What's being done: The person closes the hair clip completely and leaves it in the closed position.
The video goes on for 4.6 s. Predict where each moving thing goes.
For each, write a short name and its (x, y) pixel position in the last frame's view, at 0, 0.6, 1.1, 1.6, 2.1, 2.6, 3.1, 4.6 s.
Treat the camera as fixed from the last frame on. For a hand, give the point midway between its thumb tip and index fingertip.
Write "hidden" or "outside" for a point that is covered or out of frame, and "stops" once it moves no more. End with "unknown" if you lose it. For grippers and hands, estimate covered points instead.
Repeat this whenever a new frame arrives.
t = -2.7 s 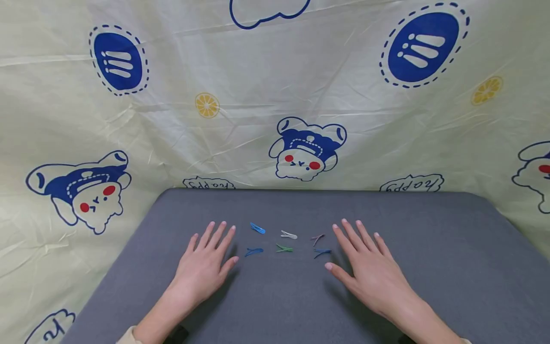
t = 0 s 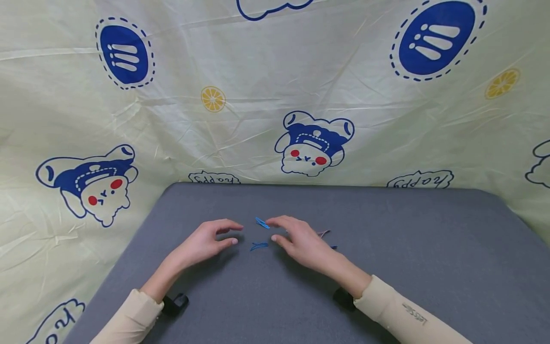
blue hair clip: (260, 246) (260, 246) (260, 246) (260, 246) (258, 246) (258, 247) (259, 244) (274, 234)
left hand: (250, 233) (251, 238) (252, 241) (252, 241) (252, 241) (252, 242) (252, 242) (264, 236)
right hand: (279, 229) (274, 235) (272, 240) (271, 242) (272, 243) (271, 243) (272, 240) (287, 232)

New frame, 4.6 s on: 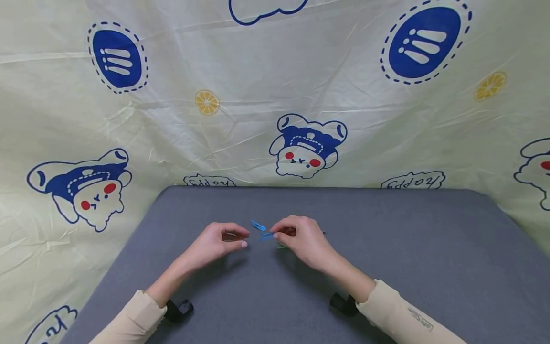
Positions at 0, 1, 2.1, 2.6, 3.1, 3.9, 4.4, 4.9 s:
blue hair clip: (268, 236) (283, 236) (297, 243) (303, 251) (305, 261) (302, 262) (300, 261) (296, 267)
left hand: (258, 238) (270, 238) (283, 247) (290, 255) (293, 263) (294, 265) (294, 265) (299, 268)
right hand: (282, 234) (297, 235) (313, 243) (320, 252) (322, 262) (320, 262) (318, 261) (312, 267)

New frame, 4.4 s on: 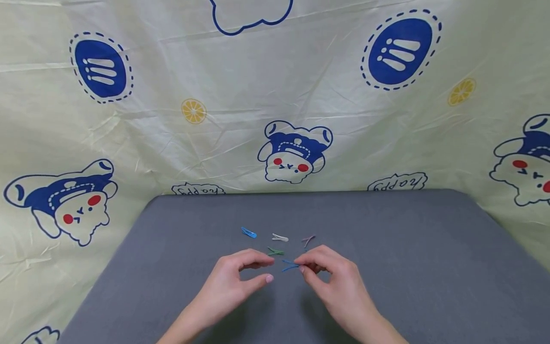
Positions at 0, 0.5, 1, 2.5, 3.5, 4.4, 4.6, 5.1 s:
blue hair clip: (290, 265) (287, 270) (283, 272) (281, 270) (282, 272) stops
right hand: (307, 264) (303, 270) (301, 273) (296, 270) (298, 269) (296, 274) stops

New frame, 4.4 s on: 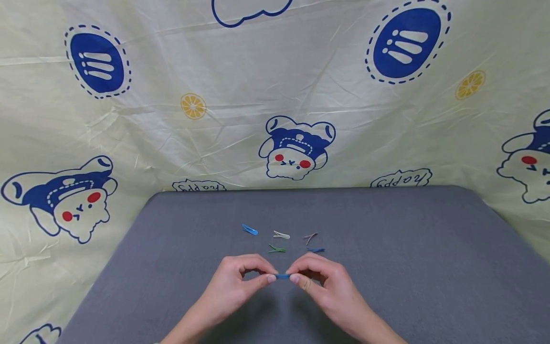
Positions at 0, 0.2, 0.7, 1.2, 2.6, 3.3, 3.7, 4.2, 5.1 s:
blue hair clip: (283, 276) (284, 277) (284, 274) (283, 271) (258, 257) (250, 256) (244, 257) (239, 259) (236, 262)
left hand: (288, 275) (287, 275) (288, 274) (286, 270) (263, 256) (254, 255) (248, 256) (243, 258) (241, 260)
right hand: (298, 274) (299, 274) (299, 274) (298, 269) (275, 257) (266, 254) (261, 255) (256, 257) (253, 259)

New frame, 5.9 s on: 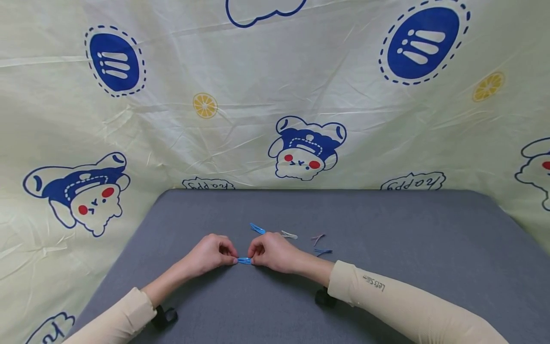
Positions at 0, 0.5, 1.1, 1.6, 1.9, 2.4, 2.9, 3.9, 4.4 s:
left hand: (248, 258) (248, 259) (248, 259) (248, 258) (248, 258) (247, 255) (246, 249) (256, 236) (264, 237)
right hand: (261, 259) (261, 260) (262, 260) (261, 259) (260, 259) (260, 259) (266, 252) (281, 233) (293, 237)

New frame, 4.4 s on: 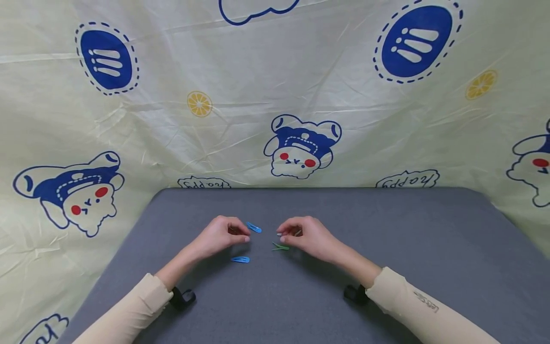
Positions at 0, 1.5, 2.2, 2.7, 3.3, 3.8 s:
left hand: (260, 236) (272, 245) (272, 245) (272, 245) stops
right hand: (288, 235) (294, 248) (294, 247) (295, 248) (297, 242) (302, 237)

